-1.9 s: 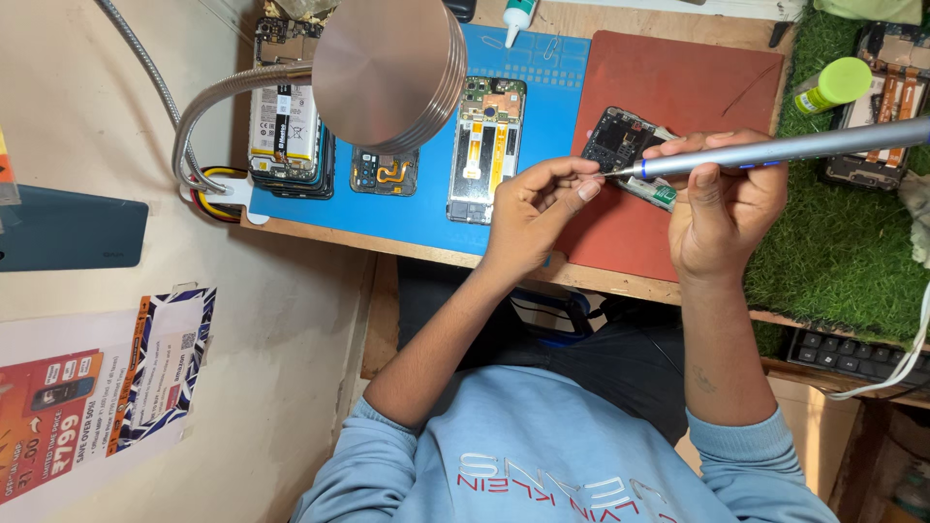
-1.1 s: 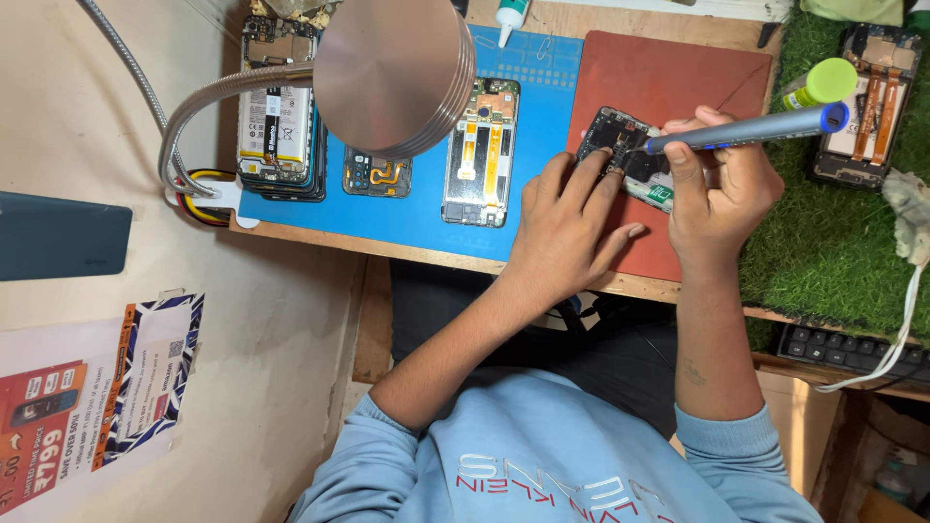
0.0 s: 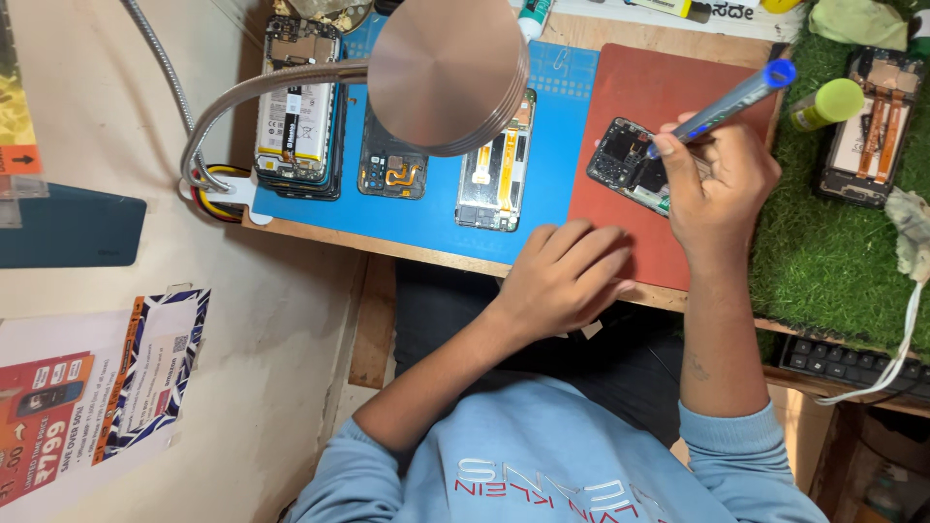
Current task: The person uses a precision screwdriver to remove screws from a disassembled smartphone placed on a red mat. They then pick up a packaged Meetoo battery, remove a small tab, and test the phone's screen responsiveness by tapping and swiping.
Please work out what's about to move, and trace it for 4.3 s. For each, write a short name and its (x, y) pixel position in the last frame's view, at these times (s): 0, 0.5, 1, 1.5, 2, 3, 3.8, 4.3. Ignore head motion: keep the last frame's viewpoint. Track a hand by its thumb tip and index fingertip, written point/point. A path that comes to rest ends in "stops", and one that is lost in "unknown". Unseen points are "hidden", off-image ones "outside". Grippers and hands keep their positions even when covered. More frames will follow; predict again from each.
silver precision screwdriver with blue ends: (722, 109) (727, 111) (716, 108) (795, 102) (799, 95) (808, 95) (794, 116) (780, 119)
left hand: (630, 286)/(624, 249) (613, 287)/(593, 253) (612, 289)/(595, 254) (456, 179)/(458, 173) (393, 111)/(397, 104) (446, 96)/(442, 94) (605, 149)/(604, 143) (610, 158)/(603, 150)
right hand: (665, 131)/(681, 134) (669, 132)/(688, 132) (665, 134)/(679, 128) (748, 111)/(757, 101) (754, 114)/(760, 90) (742, 118)/(753, 98) (725, 134)/(739, 109) (709, 139)/(722, 115)

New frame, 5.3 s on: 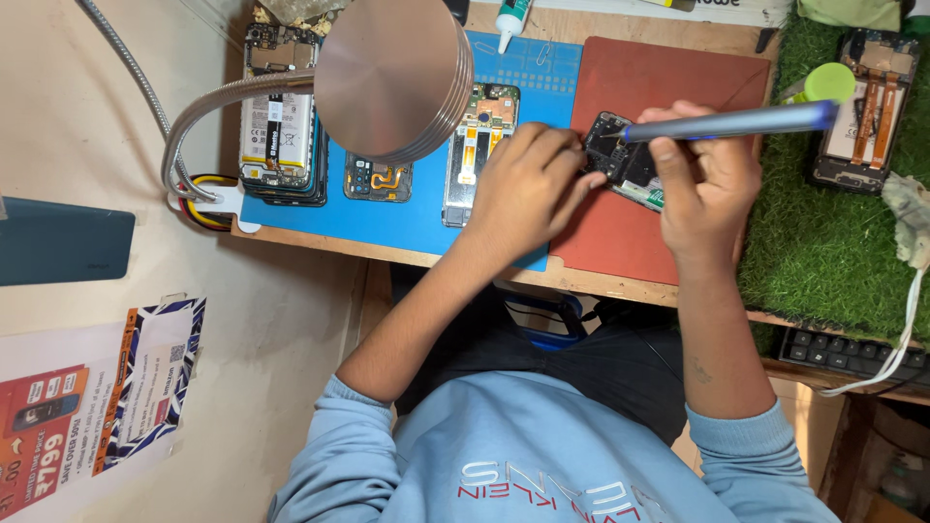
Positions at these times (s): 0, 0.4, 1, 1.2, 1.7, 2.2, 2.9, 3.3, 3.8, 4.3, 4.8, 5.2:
silver precision screwdriver with blue ends: (719, 123) (685, 125) (644, 92) (646, 70) (663, 70) (637, 74) (756, 41) (757, 39) (758, 39) (762, 43) (781, 44) (816, 137)
left hand: (601, 180)/(576, 159) (620, 248)/(594, 176) (619, 249)/(594, 180) (620, 254)/(595, 183) (496, 198)/(497, 194) (370, 107)/(376, 103) (366, 116)/(385, 90) (362, 105)/(371, 93) (383, 102)/(385, 95) (393, 89)/(386, 83) (480, 130)/(474, 123) (589, 186)/(607, 188)
right hand: (657, 136)/(678, 113) (634, 140)/(652, 109) (615, 127)/(619, 105) (610, 109)/(619, 99) (618, 106)/(629, 97) (608, 112)/(610, 93) (694, 76)/(703, 57) (688, 77)/(697, 64) (689, 76)/(697, 65) (693, 77)/(699, 67) (712, 78)/(724, 56) (755, 161)/(768, 135)

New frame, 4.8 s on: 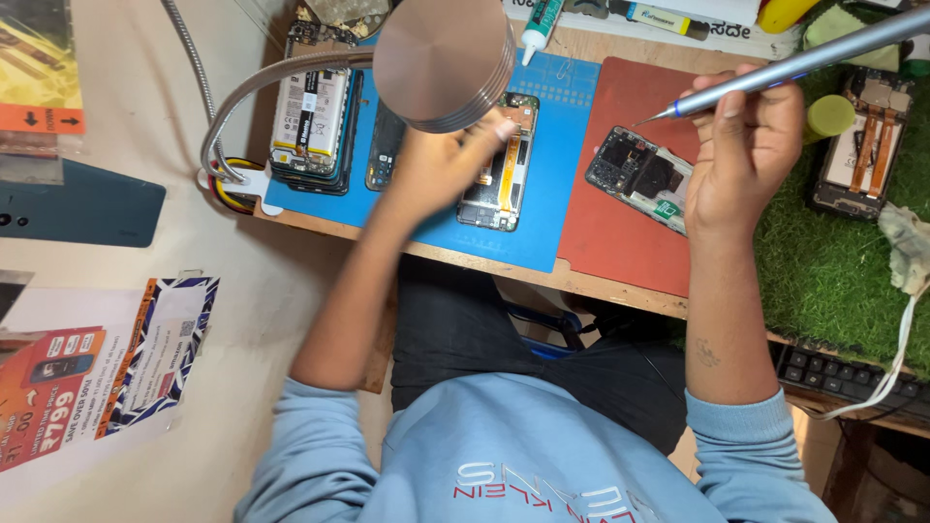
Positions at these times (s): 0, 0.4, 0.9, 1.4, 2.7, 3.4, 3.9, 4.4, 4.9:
silver precision screwdriver with blue ends: (796, 65) (827, 154) (783, 184) (782, 182) (769, 178) (763, 175) (778, 167) (717, 91) (694, 95)
left hand: (508, 130)/(502, 124) (607, 191)/(624, 194) (593, 175)/(610, 199) (596, 176)/(609, 202) (593, 174)/(610, 196) (595, 178)/(613, 195) (583, 170)/(613, 184) (633, 228)/(615, 181) (633, 235)/(615, 184)
right hand: (731, 94)/(742, 75) (768, 174)/(780, 151) (705, 196)/(728, 170) (705, 195)/(727, 171) (692, 186)/(710, 170) (683, 188)/(701, 170) (695, 181)/(713, 164) (660, 126)/(678, 109) (643, 130)/(659, 110)

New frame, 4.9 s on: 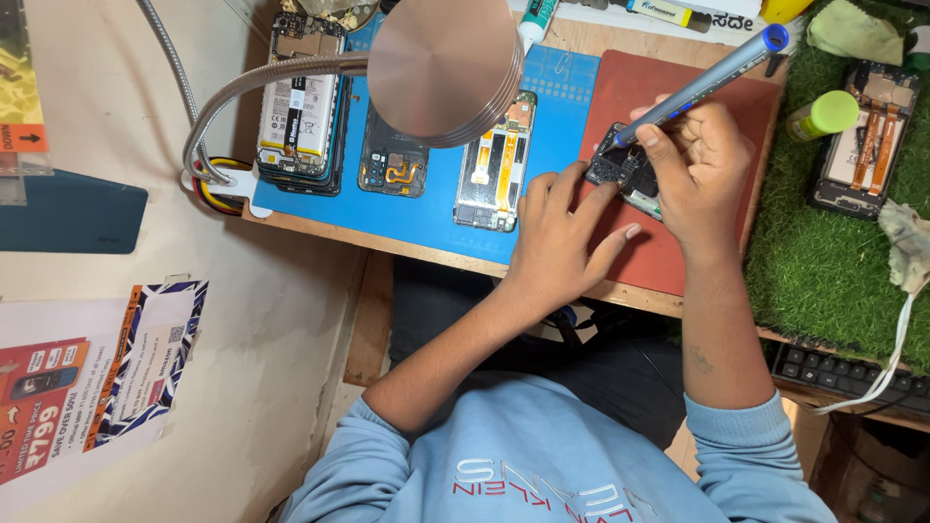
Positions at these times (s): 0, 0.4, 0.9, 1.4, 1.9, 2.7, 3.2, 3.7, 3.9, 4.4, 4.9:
silver precision screwdriver with blue ends: (697, 90) (677, 93) (644, 89) (650, 90) (636, 107) (789, 161) (814, 136) stops
open-backed smartphone with Meetoo screen film: (639, 174) (639, 174) (639, 174) (639, 174) (639, 174) (639, 174) (639, 174) (706, 180) (729, 153) (752, 130) (736, 96)
left hand: (632, 235)/(613, 183) (632, 244)/(609, 196) (643, 283)/(624, 256) (644, 280)/(623, 257) (641, 281)/(623, 257) (654, 282)/(625, 225) (634, 266)/(595, 237) (608, 242)/(573, 215) (613, 213)/(585, 169) (662, 190)/(641, 142) (698, 128)/(695, 115)
right hand: (644, 126)/(660, 105) (633, 129)/(645, 112) (616, 129)/(623, 118) (618, 128)/(625, 117) (614, 143)/(618, 125) (781, 202)/(798, 184) (696, 219)/(729, 178) (676, 212)/(683, 168) (705, 171)/(708, 149) (716, 153)/(740, 132) (704, 159)/(723, 141)

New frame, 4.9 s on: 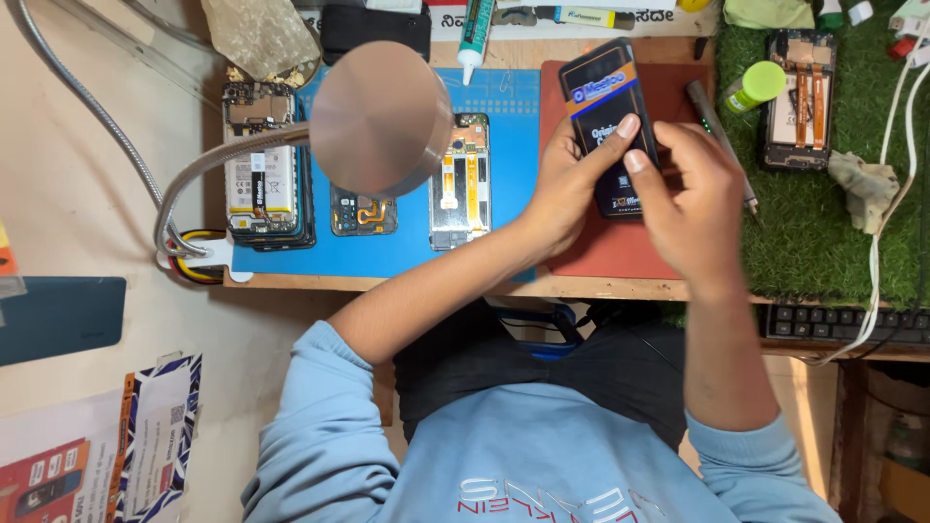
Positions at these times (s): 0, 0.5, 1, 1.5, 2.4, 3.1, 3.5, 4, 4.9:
open-backed smartphone with Meetoo screen film: (612, 131) (621, 138) (625, 143) (625, 144) (629, 142) (625, 144) stops
small dark pin tool: hidden hidden hidden hidden (690, 142) (683, 141) (710, 143) (718, 102) (682, 138)
left hand: (627, 126)/(625, 111) (650, 163)/(633, 117) (652, 172)/(636, 122) (644, 167)/(635, 120) stops
right hand: (639, 154)/(652, 133) (705, 48)/(705, 40) (709, 23)/(713, 18) unknown

